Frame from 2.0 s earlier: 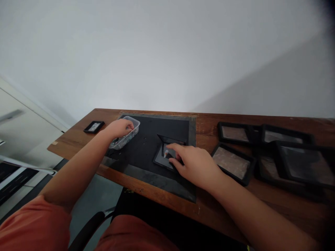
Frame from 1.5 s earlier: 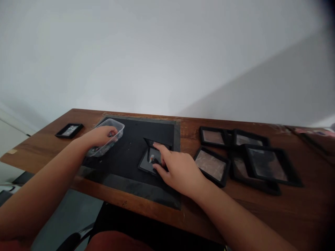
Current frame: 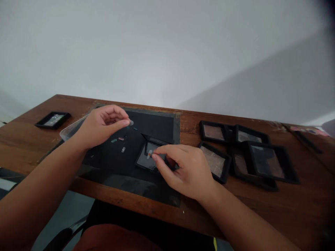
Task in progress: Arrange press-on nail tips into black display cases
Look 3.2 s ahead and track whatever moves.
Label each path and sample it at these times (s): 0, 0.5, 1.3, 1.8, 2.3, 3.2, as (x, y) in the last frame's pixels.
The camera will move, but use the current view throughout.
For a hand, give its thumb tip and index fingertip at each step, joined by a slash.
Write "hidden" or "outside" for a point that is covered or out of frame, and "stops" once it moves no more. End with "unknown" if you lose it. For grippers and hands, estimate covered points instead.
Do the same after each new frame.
teal nail tip with white motif: (131, 123) (156, 147) (155, 153) (154, 147) (153, 145) (151, 144)
left hand: (129, 122)/(126, 119) (159, 149)/(151, 146) (163, 162)/(154, 158) (162, 152)/(153, 152) (164, 150)/(155, 157) (161, 151)/(149, 155)
right hand: (155, 155)/(154, 156) (159, 155)/(157, 157) (155, 161)/(165, 181) (153, 158)/(159, 169) (148, 158)/(156, 164) (154, 149)/(165, 173)

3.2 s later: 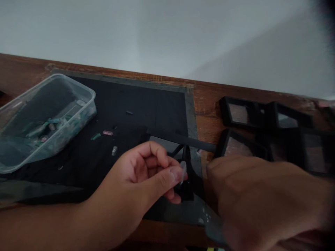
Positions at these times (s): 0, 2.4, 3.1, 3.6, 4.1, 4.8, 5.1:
white and orange nail tip: (156, 151) (156, 151) (156, 151) (156, 151) (156, 151) (157, 147) (159, 145)
teal nail tip with white motif: (183, 169) (163, 153) stops
left hand: (194, 170)/(167, 174) (178, 171)/(148, 157) (194, 168)/(148, 177) (199, 175)/(167, 184) (219, 177)/(167, 192) (157, 153)/(157, 141) (156, 150)/(159, 139)
right hand: (204, 197)/(217, 230) (172, 159)/(167, 161) (151, 218)/(165, 218) (153, 209)/(150, 224) unknown

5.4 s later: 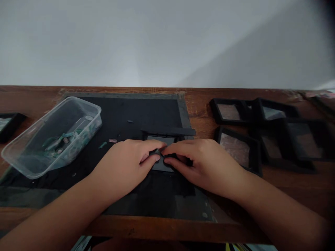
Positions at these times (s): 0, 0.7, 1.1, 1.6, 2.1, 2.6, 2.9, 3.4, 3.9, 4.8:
teal nail tip with white motif: (164, 153) (162, 150) (159, 149) (158, 147) stops
dark teal nail tip: (130, 121) (130, 121) (130, 121) (130, 121) (130, 121) (131, 122) (132, 122) (137, 121) hidden hidden
left hand: (156, 153)/(164, 153) (152, 153)/(156, 145) (150, 156)/(151, 163) (148, 157)/(149, 156) (119, 125)/(117, 118) (126, 126)/(127, 126) (130, 126)/(128, 123) (137, 123)/(133, 119) (132, 132)/(125, 137) (160, 163)/(155, 175)
right hand: (168, 158)/(163, 158) (164, 154)/(164, 150) (162, 154)/(162, 155) (163, 154)/(161, 155) (166, 154)/(162, 154) (164, 158)/(163, 158) (165, 158)/(163, 157) (165, 158)/(164, 158) (167, 160)/(165, 160) (166, 170)/(163, 167)

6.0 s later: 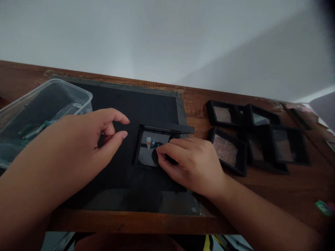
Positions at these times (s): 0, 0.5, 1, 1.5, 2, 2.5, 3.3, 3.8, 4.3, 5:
pink multicolored nail tip: hidden hidden hidden (106, 133) hidden hidden (162, 168) (164, 165) (163, 164) (163, 158)
left hand: (120, 131)/(121, 123) (108, 134)/(113, 124) (107, 130)/(109, 124) (105, 134)/(102, 126) (109, 138)/(104, 138) (112, 131)/(106, 139) (172, 159)/(158, 180) (171, 164)/(159, 176) (167, 167)/(160, 174) (169, 158)/(156, 170)
right hand: (160, 150)/(160, 155) (170, 156)/(166, 159) (175, 160)/(161, 161) (173, 161)/(159, 163) (171, 162)/(163, 167) (171, 159)/(164, 159) (165, 169)/(164, 157) (169, 169)/(162, 156) (170, 167)/(161, 154) (172, 164)/(167, 153)

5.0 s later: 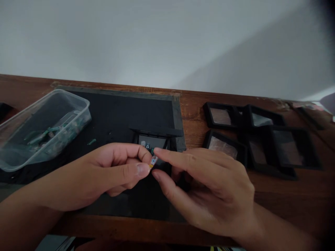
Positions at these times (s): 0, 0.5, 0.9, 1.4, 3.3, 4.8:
pink multicolored nail tip: (153, 162) (155, 165) (156, 163) (161, 156) (160, 152) hidden
left hand: (156, 162)/(146, 173) (156, 166)/(149, 179) (153, 161)/(150, 175) (132, 139)/(125, 136) (116, 155)/(112, 157) unknown
right hand: (159, 168)/(152, 156) (158, 168)/(151, 153) (160, 170)/(152, 156) (163, 163)/(158, 152) (163, 158)/(162, 154) (154, 177)/(143, 164)

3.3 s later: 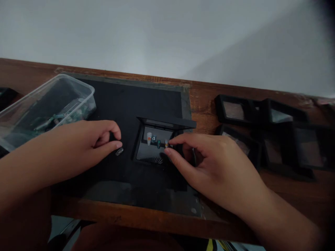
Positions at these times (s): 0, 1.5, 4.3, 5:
silver glitter nail tip: (119, 151) hidden (170, 143) (170, 144)
right hand: (170, 150)/(168, 147) (160, 169)/(149, 155) (175, 147)/(171, 140) (174, 150)/(169, 142)

